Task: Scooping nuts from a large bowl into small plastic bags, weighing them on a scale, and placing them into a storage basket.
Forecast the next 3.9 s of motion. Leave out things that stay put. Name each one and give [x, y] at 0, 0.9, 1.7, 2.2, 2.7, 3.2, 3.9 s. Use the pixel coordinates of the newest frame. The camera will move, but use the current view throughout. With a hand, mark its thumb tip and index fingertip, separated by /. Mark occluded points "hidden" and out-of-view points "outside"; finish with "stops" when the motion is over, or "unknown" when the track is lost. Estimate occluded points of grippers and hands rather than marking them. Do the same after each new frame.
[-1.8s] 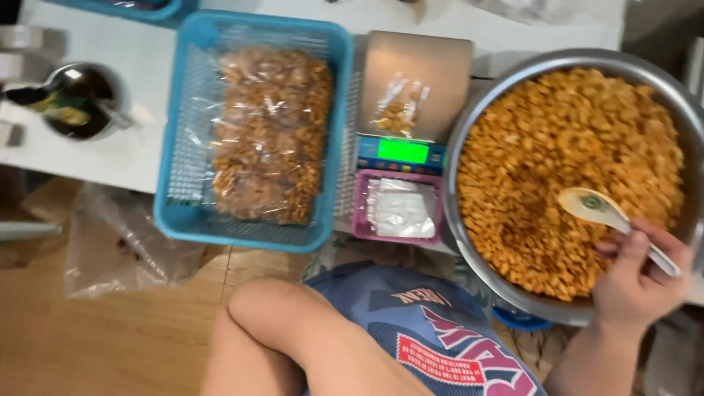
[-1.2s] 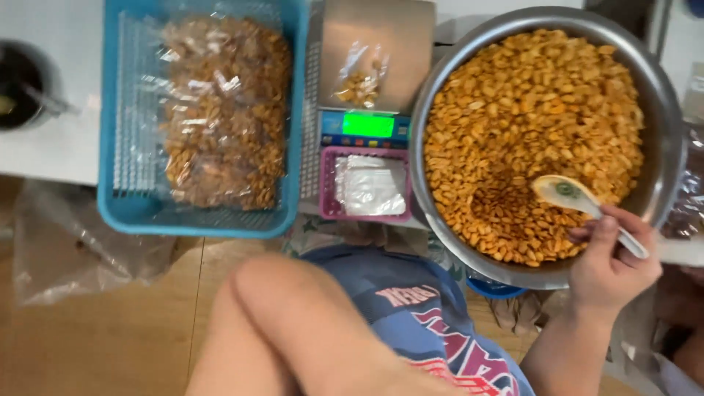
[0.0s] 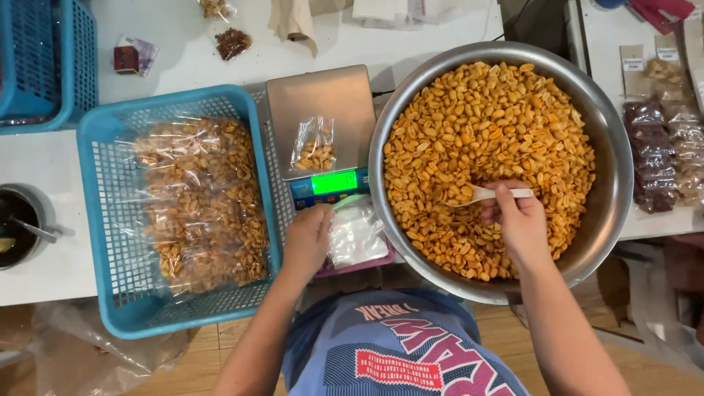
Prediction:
white plastic soup spoon: [484, 195] [509, 188] [557, 166] [509, 203] [497, 187] [481, 186] [476, 206]
small clear bag of nuts: [315, 148] [315, 148] [315, 148] [291, 125] [157, 196] [162, 261] [170, 271]
small clear bag of nuts: [347, 220] [429, 205] [439, 175] [325, 132] stops
left hand: [328, 213]/[335, 217] [415, 207]/[403, 207] [433, 170]/[445, 168] [284, 107]/[279, 93] [156, 200]/[144, 187] [149, 278]/[138, 275] [354, 216]/[357, 209]
right hand: [501, 187]/[487, 188] [544, 184]/[534, 185] [590, 190]/[583, 186] [534, 209]/[530, 203] [526, 192]/[522, 186] [510, 189]/[506, 182] [487, 188]/[480, 208]

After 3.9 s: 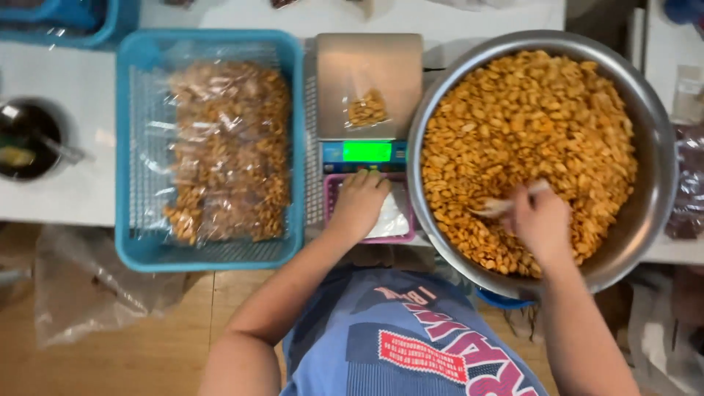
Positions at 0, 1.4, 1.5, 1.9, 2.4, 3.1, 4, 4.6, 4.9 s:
white plastic soup spoon: [506, 205] [541, 194] [573, 188] [535, 203] [487, 196] [579, 182] [536, 190] [529, 252] [509, 195]
small clear bag of nuts: [366, 105] [366, 105] [366, 105] [366, 105] [411, 91] [487, 197] [361, 110] stops
small clear bag of nuts: [380, 209] [501, 199] [521, 193] [363, 112] [376, 105] [376, 105] [195, 202] [193, 221] [193, 221]
left hand: [378, 196]/[383, 189] [518, 216]/[520, 190] [524, 202]/[530, 178] [368, 80]/[365, 94] [403, 85]/[402, 78] [489, 219]/[506, 168] [205, 193]/[176, 189] [383, 211]/[382, 190] [382, 195]/[385, 195]
right hand: [521, 189]/[509, 208] [549, 216]/[542, 203] [579, 219]/[583, 212] [557, 204]/[553, 204] [505, 196]/[498, 197] [599, 204]/[593, 196] [566, 199]/[564, 191] [543, 232]/[542, 251] [522, 182]/[510, 191]

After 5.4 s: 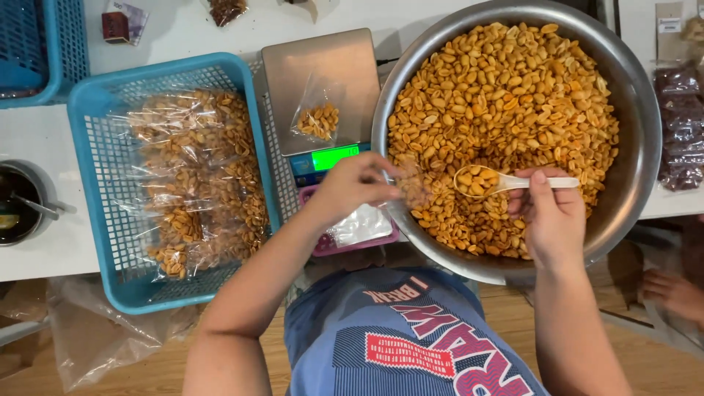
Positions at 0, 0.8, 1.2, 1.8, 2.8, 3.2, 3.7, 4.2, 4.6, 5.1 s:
white plastic soup spoon: [503, 183] [570, 162] [498, 195] [496, 174] [480, 176] [492, 176] [527, 177] [586, 161] [474, 196] [473, 195]
small clear bag of nuts: [318, 117] [318, 117] [277, 74] [172, 243] [176, 260] stops
small clear bag of nuts: [407, 184] [403, 147] [319, 126] [319, 126] [319, 126] [319, 126] [319, 126] [319, 126] [319, 126] [383, 134]
small clear bag of nuts: hidden hidden hidden hidden [356, 214] [341, 194] [442, 189] [424, 166] [314, 109] [315, 135]
left hand: [400, 195]/[396, 176] [407, 132]/[417, 132] [266, 81]/[271, 76] [167, 261]/[168, 253] [360, 202]/[359, 200] [334, 176]/[336, 174] [434, 191]/[440, 173] [437, 151]/[438, 170] [310, 97]/[303, 78] [352, 122]/[349, 100]
right hand: [537, 174]/[522, 178] [607, 182]/[601, 175] [519, 204]/[516, 196] [524, 174]/[520, 167] [497, 160]/[487, 169] [523, 168]/[506, 170] [567, 167]/[551, 170] [632, 187]/[621, 178] [487, 194]/[487, 190] [498, 190]/[488, 194]

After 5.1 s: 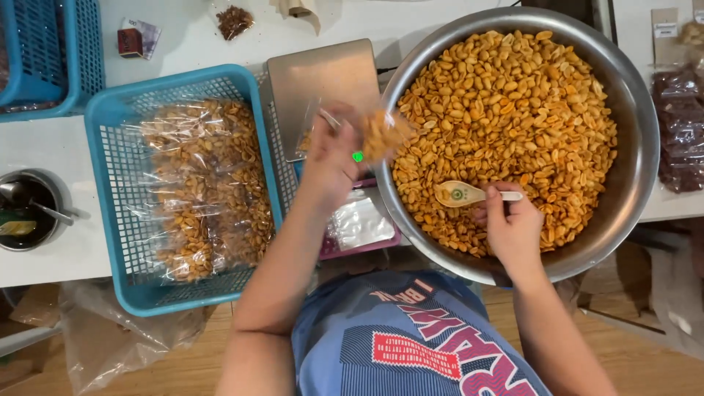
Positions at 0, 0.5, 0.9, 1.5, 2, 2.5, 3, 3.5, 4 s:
white plastic soup spoon: [471, 195] [538, 180] [537, 178] [463, 195] [492, 200] [515, 196] [516, 189] [490, 203] [479, 215]
small clear bag of nuts: [381, 134] [449, 196] [421, 183] [318, 135] [318, 135] [318, 135] [318, 135] [318, 135] [408, 137]
small clear bag of nuts: [312, 136] [312, 136] [312, 136] [307, 89] [385, 158] [415, 186] [466, 205] [319, 117] [316, 131]
left hand: [350, 122]/[347, 102] [440, 216]/[454, 174] [422, 168]/[426, 160] [293, 93]/[254, 53] [391, 177]/[378, 142] [420, 211]/[417, 162] [465, 228]/[472, 182] [320, 104]/[327, 108] [396, 127]/[390, 123]
right hand: [495, 189]/[485, 194] [571, 193]/[565, 186] [566, 199]/[560, 194] [481, 187]/[474, 193] [520, 191]/[514, 198] [541, 195]/[536, 194] [531, 214]/[526, 206] [510, 206]/[504, 200] [494, 207]/[496, 206]

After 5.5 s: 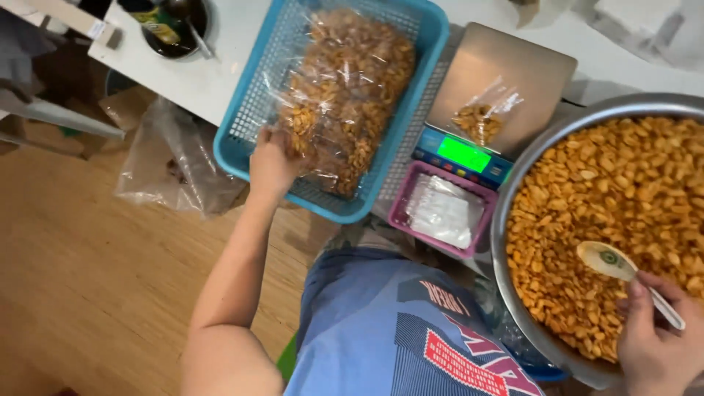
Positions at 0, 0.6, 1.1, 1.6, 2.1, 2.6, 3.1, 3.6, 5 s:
white plastic soup spoon: [618, 268] [591, 274] [600, 260] [654, 294] [675, 298] [677, 292] outside [601, 281] [620, 319]
small clear bag of nuts: [481, 118] [481, 118] [481, 118] [481, 118] [481, 118] [481, 118] [481, 118] [533, 59] [569, 283]
small clear bag of nuts: [299, 152] [279, 151] stops
small clear bag of nuts: hidden hidden [454, 203] [565, 250] [603, 283] [613, 287] [584, 192] [480, 122] [480, 122]
left hand: [301, 162]/[285, 152] [455, 220]/[461, 195] [460, 187]/[463, 183] [560, 246]/[576, 230] [606, 285]/[635, 269] [599, 288]/[628, 268] [607, 184]/[595, 200] [530, 53]/[527, 27] [603, 285]/[600, 289]
right hand: [636, 276]/[643, 277] [617, 270]/[601, 278] [627, 261]/[611, 257] [699, 311]/[688, 308] [688, 307]/[672, 295] outside/[693, 293] outside [620, 297]/[617, 288] [632, 315]/[649, 284]

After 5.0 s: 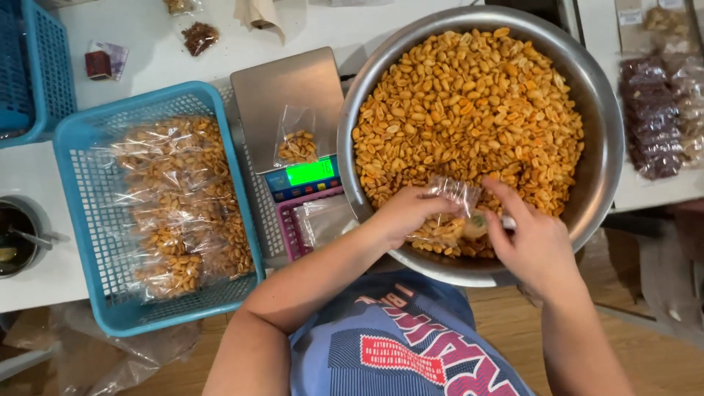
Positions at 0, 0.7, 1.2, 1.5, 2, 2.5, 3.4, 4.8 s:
white plastic soup spoon: [486, 223] [444, 200] [459, 197] [471, 198] [461, 198] [509, 174] [471, 186] [467, 182]
small clear bag of nuts: [444, 218] [289, 119] [288, 130] [286, 140] [286, 140] [286, 140] [145, 228] [160, 240]
small clear bag of nuts: [296, 141] [296, 141] [327, 136] [369, 163] [355, 167] [429, 204] [302, 140] [302, 140]
left hand: [458, 206]/[463, 209] [286, 97]/[278, 88] [326, 156]/[290, 119] [378, 191]/[359, 141] [366, 200]/[346, 148] [443, 227]/[446, 182] [170, 225]/[142, 223] [319, 209]/[326, 191]
right hand: [491, 215]/[485, 182] [457, 197]/[454, 199] [483, 188]/[472, 193] [490, 190]/[479, 193] [491, 187]/[477, 189] [533, 207]/[523, 197] [493, 189]/[492, 184] [473, 173]/[460, 175]

